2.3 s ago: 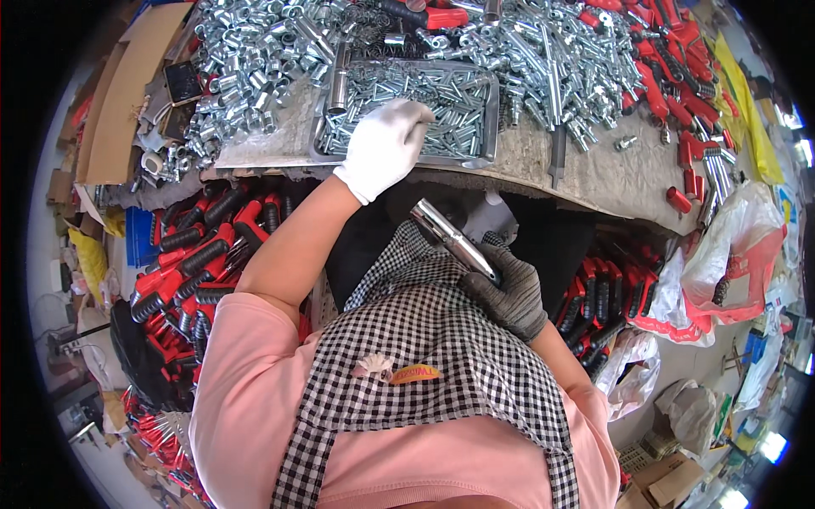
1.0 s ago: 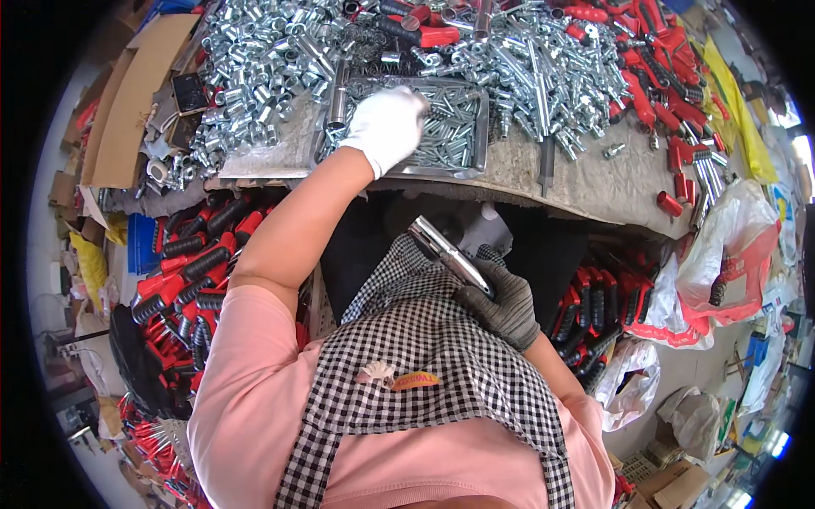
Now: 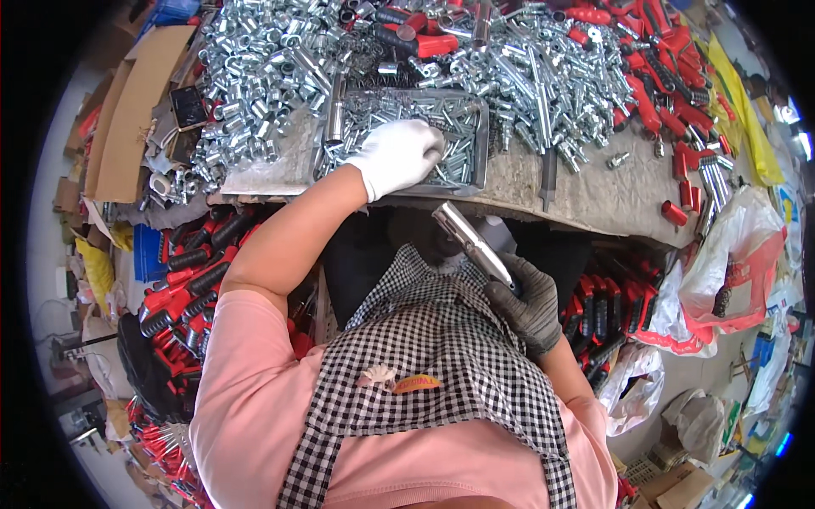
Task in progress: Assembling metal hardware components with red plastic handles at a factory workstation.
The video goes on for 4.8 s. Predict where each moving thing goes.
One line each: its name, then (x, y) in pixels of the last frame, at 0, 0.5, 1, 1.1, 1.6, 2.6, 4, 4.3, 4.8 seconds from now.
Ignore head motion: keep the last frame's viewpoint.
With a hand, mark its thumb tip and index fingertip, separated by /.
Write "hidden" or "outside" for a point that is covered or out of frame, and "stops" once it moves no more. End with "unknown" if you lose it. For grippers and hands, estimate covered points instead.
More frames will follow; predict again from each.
chrome metal tool barrel: (474, 246) (484, 247) (489, 242) (488, 243) (472, 255) (472, 250) (462, 260) (466, 265) (427, 266)
red cylindrical sleeve: hidden hidden (422, 46) (425, 64) (429, 142) (406, 172) (412, 213) (440, 223) (406, 208)
left hand: (434, 155)/(431, 151) (443, 30)/(434, 4) (434, 17)/(437, 19) (428, 32)/(443, 36) (434, 152)/(440, 107) (428, 202)/(422, 156) (406, 212)/(419, 174) (437, 224)/(460, 184) (397, 165)/(431, 156)
right hand: (487, 288)/(493, 258) (495, 290)/(500, 262) (500, 284)/(503, 258) (498, 284)/(501, 260) (485, 301)/(488, 269) (486, 297)/(485, 271) (481, 298)/(475, 289) (479, 291)/(463, 285) (437, 295)/(413, 271)

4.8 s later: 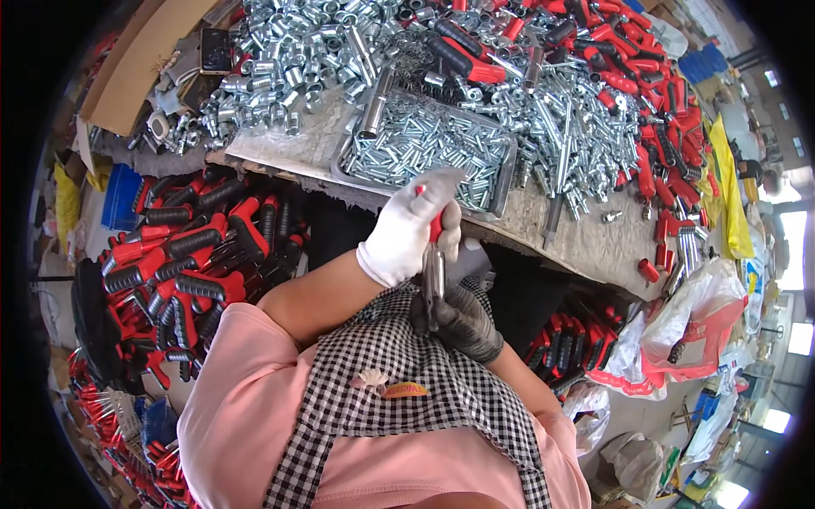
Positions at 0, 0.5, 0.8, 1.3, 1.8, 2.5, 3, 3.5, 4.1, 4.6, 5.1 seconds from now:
chrome metal tool barrel: (434, 277) (449, 281) (445, 284) (449, 284) (426, 296) (417, 316) hidden hidden hidden hidden hidden
red cylindrical sleeve: (433, 219) (443, 223) (441, 231) (452, 229) (437, 238) (446, 252) (422, 222) (407, 206) (398, 219) (423, 247) (441, 283)
red and black pistol-grip handle: (470, 67) (470, 67) (470, 67) (470, 67) (470, 67) (470, 67) (470, 67) (463, 65) (533, 85) (574, 251) (528, 298)
dark coil spring: hidden hidden hidden hidden hidden hidden (462, 202) (431, 185) (420, 201) (469, 243) (477, 286)
left hand: (442, 177)/(463, 175) (433, 188)/(467, 183) (435, 186)/(470, 199) (435, 198)/(461, 183) (466, 248)/(468, 230) (454, 287)/(455, 288) (426, 247)/(419, 229) (414, 229)/(407, 208) (408, 240)/(393, 227) (418, 259)/(412, 243) (424, 285)/(419, 271)
right hand: (443, 307)/(416, 280) (472, 291)/(431, 282) (466, 290)/(429, 294) (467, 299)/(429, 289) (432, 306)/(413, 295) (470, 163)/(480, 145) (480, 208)/(475, 192) (448, 89)/(459, 48) (533, 77)/(519, 62) (592, 280)/(594, 212) (517, 327)/(514, 279)

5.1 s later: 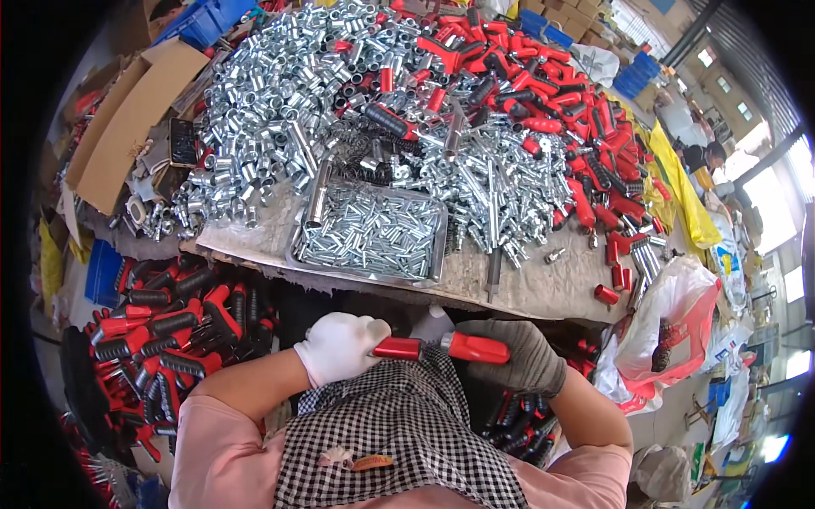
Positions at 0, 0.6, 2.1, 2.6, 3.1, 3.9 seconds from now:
chrome metal tool barrel: hidden (333, 395) hidden hidden (301, 281) (328, 368)
red cylindrical sleeve: (397, 349) (399, 392) (402, 361) (395, 363) (401, 322) (403, 366)
red and black pistol-grip handle: (484, 349) (473, 347) (487, 329) (473, 330) (455, 349) (478, 321)
left hand: (382, 352)/(375, 340) (378, 423)/(368, 412) (384, 377)/(376, 364) (378, 388)/(369, 377) (371, 304)/(364, 303) (375, 387)/(374, 378)
right hand: (469, 376)/(459, 333) (458, 398)/(428, 396) (459, 377)/(432, 364) (449, 377)/(422, 367) (443, 345)/(419, 330) (447, 369)/(438, 346)

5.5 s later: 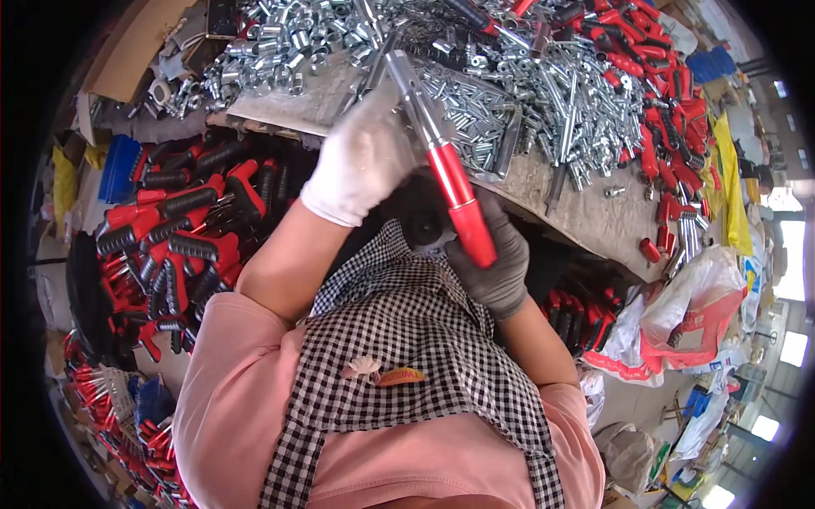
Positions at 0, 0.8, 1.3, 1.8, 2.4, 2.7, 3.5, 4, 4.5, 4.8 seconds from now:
chrome metal tool barrel: (416, 101) (414, 225) (428, 217) (403, 220) (418, 226) (422, 232) (438, 251) stops
red cylindrical sleeve: (451, 176) (363, 263) hidden hidden hidden hidden hidden hidden hidden hidden
red and black pistol-grip handle: (474, 234) (342, 279) hidden hidden hidden hidden hidden hidden hidden hidden
small silver nozzle tip: (615, 192) (599, 189) (584, 187) (424, 205) (441, 210) (450, 222) (486, 233) stops
left hand: (392, 90)/(418, 85) (404, 266)/(411, 267) (455, 226)/(458, 227) (432, 244)/(449, 205) (444, 258)/(436, 224) (437, 270)/(442, 236) (441, 281)/(439, 255) (436, 284)/(420, 261) (432, 282)/(431, 270) (432, 277)/(429, 271)
right hand: (453, 239)/(471, 187) (605, 184)/(628, 190) (581, 199)/(575, 179) (428, 241)/(405, 202) (443, 55)/(448, 39) (494, 44)/(491, 33) (471, 252)/(457, 223) (454, 256)/(458, 223) (475, 242)/(474, 183) (475, 246)/(470, 194)

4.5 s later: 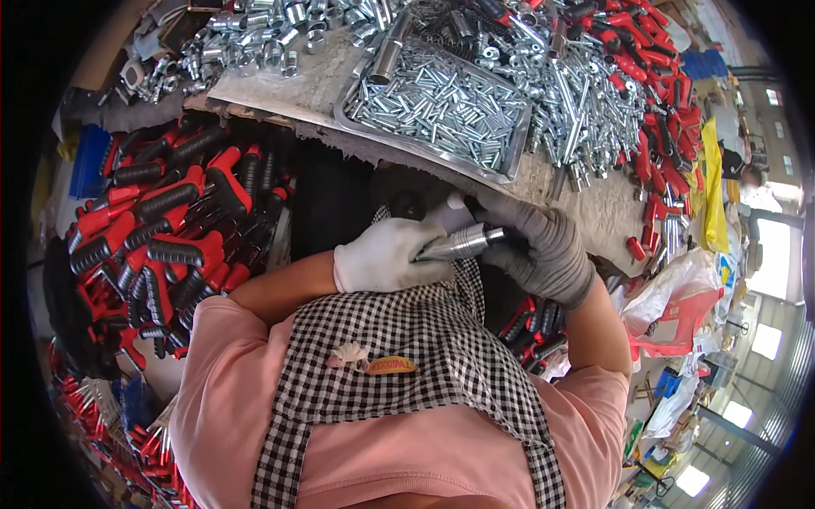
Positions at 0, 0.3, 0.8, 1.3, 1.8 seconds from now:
small silver nozzle tip: (494, 235) (496, 238) (496, 248) (494, 241) (468, 222)
left hand: (436, 284)/(435, 272) (436, 279)/(433, 273) (440, 291)/(431, 271) (448, 285)/(438, 259) (450, 272)/(465, 228)
right hand: (489, 252)/(490, 191) (487, 254)/(486, 204) (491, 274)/(491, 210) (461, 270)/(469, 232) (420, 241)/(409, 223)

